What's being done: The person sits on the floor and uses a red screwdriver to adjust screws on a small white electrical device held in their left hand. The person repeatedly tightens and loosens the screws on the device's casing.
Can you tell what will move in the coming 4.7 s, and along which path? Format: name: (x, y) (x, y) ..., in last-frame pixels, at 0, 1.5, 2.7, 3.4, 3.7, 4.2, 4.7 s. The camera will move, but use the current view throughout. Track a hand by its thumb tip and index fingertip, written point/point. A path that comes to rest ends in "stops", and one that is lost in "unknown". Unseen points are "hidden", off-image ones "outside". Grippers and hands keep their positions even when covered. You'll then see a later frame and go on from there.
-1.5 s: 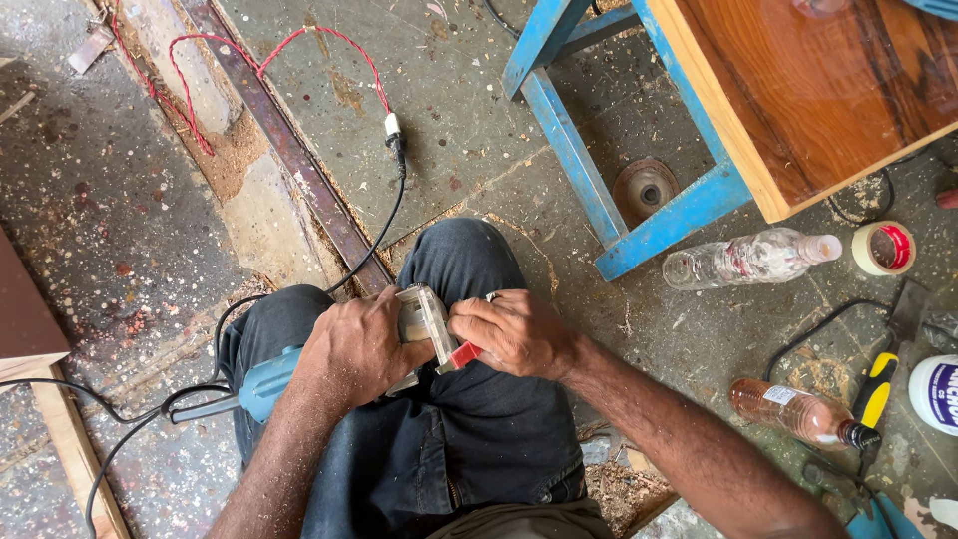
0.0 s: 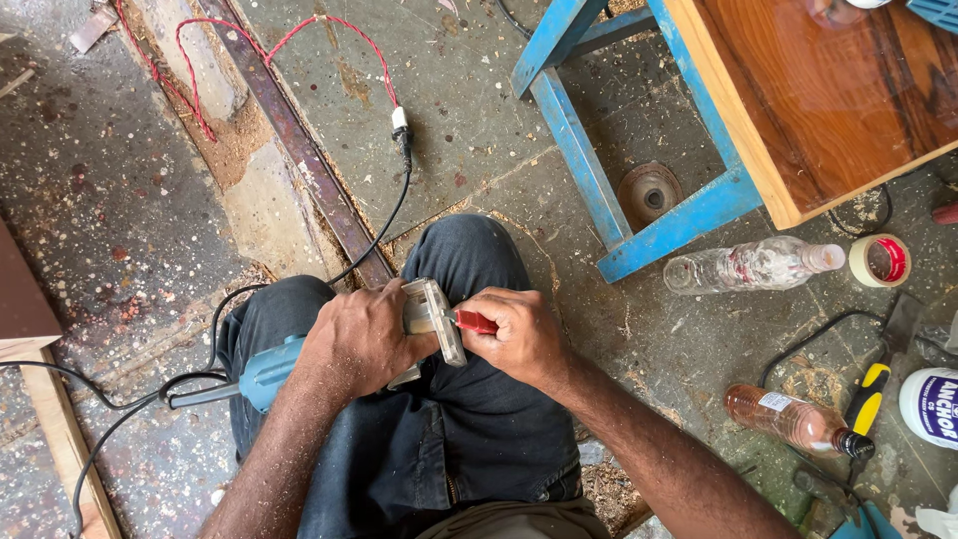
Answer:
red screwdriver: (474, 322) (466, 337) (474, 343) (496, 321) (509, 308) (487, 312) (477, 331)
right hand: (462, 326)/(461, 310) (462, 332)/(469, 318) (468, 342)/(463, 321) (476, 316)/(485, 314) (490, 311)/(492, 306) (463, 324)/(467, 310) (462, 330)/(461, 317)

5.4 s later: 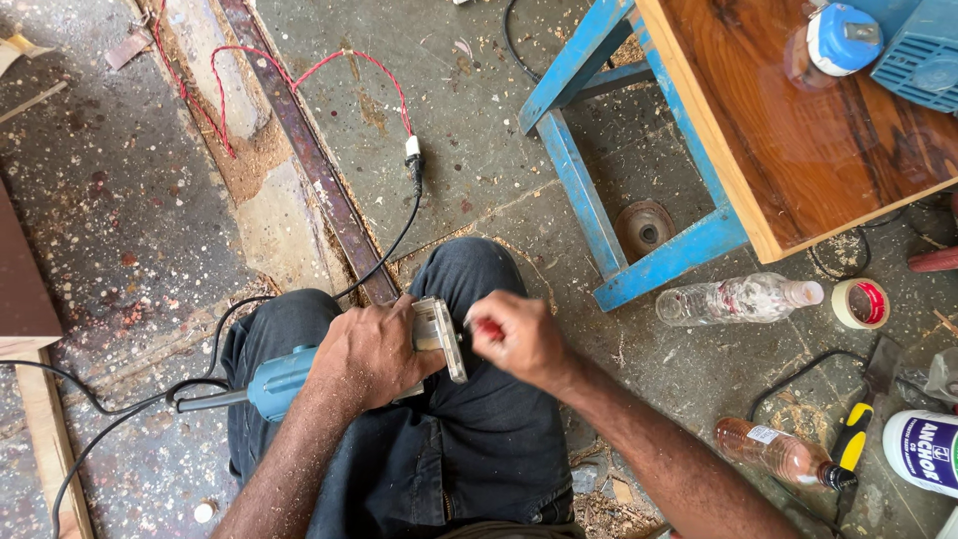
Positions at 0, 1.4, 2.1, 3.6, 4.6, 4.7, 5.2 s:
red screwdriver: (488, 328) (515, 314) (487, 354) (488, 350) (483, 341) (481, 341) (518, 326)
right hand: (474, 321)/(478, 321) (487, 312)/(497, 312) (475, 348)/(464, 339) (473, 343)/(464, 337) (466, 343)/(466, 334) (467, 345)/(467, 336) (486, 325)/(483, 316)

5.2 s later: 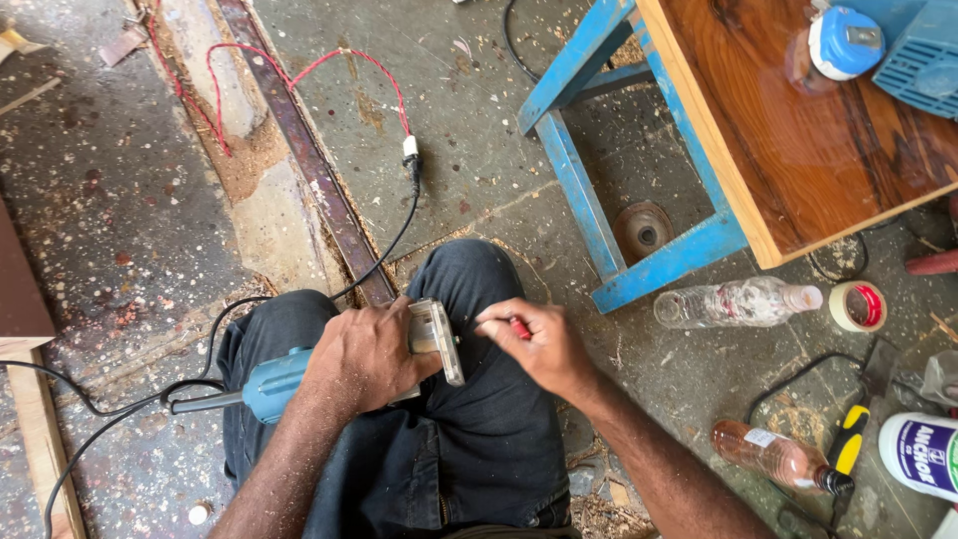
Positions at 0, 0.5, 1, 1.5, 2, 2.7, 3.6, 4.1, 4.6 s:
red screwdriver: (518, 328) (496, 338) (492, 341) (481, 365) (489, 362) (481, 344) (474, 375) (466, 374) (473, 384)
right hand: (486, 328)/(483, 318) (467, 350)/(463, 330) (458, 353)/(461, 335) (467, 355)/(459, 344) (464, 343)/(468, 337) (453, 350)/(455, 333) (477, 393)/(471, 360) (469, 392)/(464, 361) (476, 401)/(469, 371)

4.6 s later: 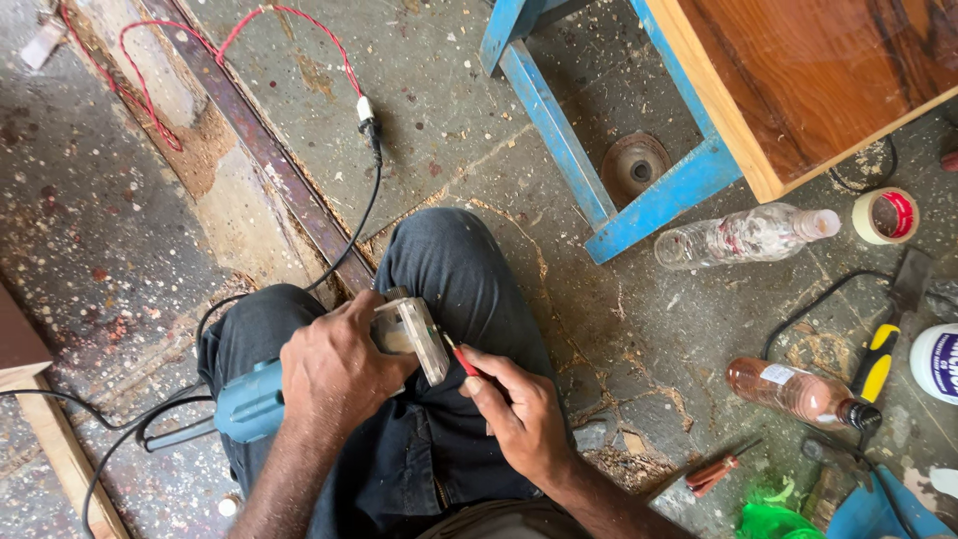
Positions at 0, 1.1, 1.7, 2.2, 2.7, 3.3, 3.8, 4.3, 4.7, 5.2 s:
red screwdriver: (465, 362) (456, 369) (456, 363) (459, 364) (464, 364) (461, 365) (465, 363) (473, 354) (473, 339) (462, 358)
right hand: (469, 381)/(460, 349) (464, 384)/(453, 349) (463, 379)/(454, 347) (467, 383)/(459, 351) (471, 380)/(462, 348) (467, 380)/(459, 347) (471, 383)/(462, 349) (482, 374)/(474, 341) (483, 357)/(476, 321) (472, 373)/(459, 340)

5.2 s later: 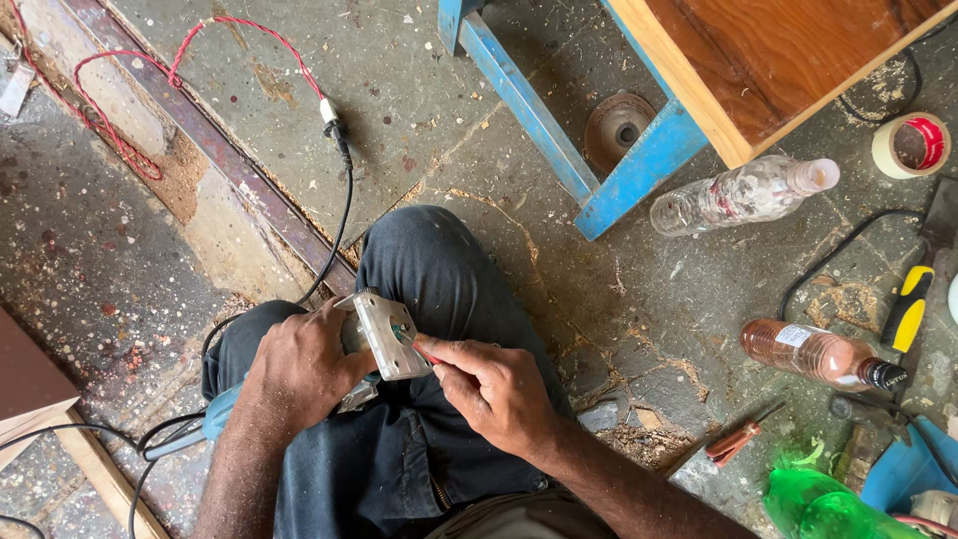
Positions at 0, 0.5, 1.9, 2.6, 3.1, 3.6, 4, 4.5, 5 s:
blue trim router with clear base: (239, 401) (239, 400) (243, 401) (250, 402) (250, 401) (249, 400) (251, 400) (256, 398) (259, 399)
red screwdriver: (428, 356) (428, 356) (432, 362) (426, 320) (427, 304) (424, 324) (430, 320) (427, 334) (455, 306)
left hand: (377, 352)/(343, 317) (382, 351)/(348, 312) (388, 352)/(353, 314) (392, 350)/(344, 310) (391, 350)/(346, 315) (395, 346)/(346, 317) (400, 349)/(351, 322) (395, 353)/(352, 314) (397, 356)/(370, 332)
right hand: (440, 371)/(424, 339) (438, 368)/(420, 338) (442, 371)/(428, 343) (414, 339)/(412, 310) (413, 325)/(436, 330) (413, 334)/(407, 310) (420, 331)/(411, 313) (422, 339)/(414, 328) (433, 314)/(432, 307)

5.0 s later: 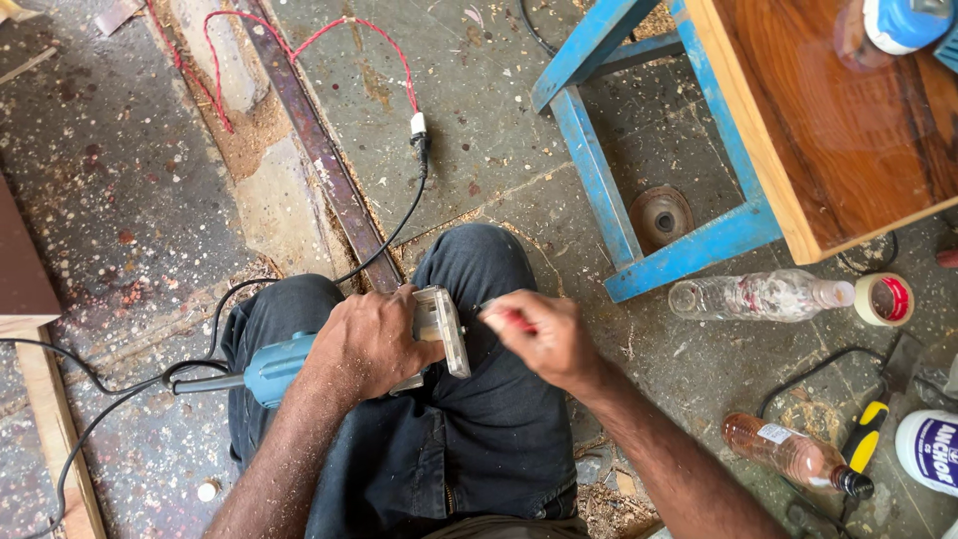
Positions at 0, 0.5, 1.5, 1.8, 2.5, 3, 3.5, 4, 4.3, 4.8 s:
red screwdriver: (512, 317) (487, 327) (487, 317) (485, 316) (497, 298) (480, 296) stops
left hand: (436, 355)/(416, 325) (434, 352)/(423, 338) (445, 340)/(407, 295) (444, 339)/(408, 295) (439, 326)/(407, 285) (443, 327)/(412, 286) (448, 329)/(409, 288) (446, 327)/(410, 285) stops
right hand: (490, 320)/(490, 314) (472, 339)/(472, 315) (470, 335)/(472, 311) (466, 329)/(476, 313) (475, 312)/(476, 298) (471, 324)/(473, 302) (468, 326)/(470, 309) stops

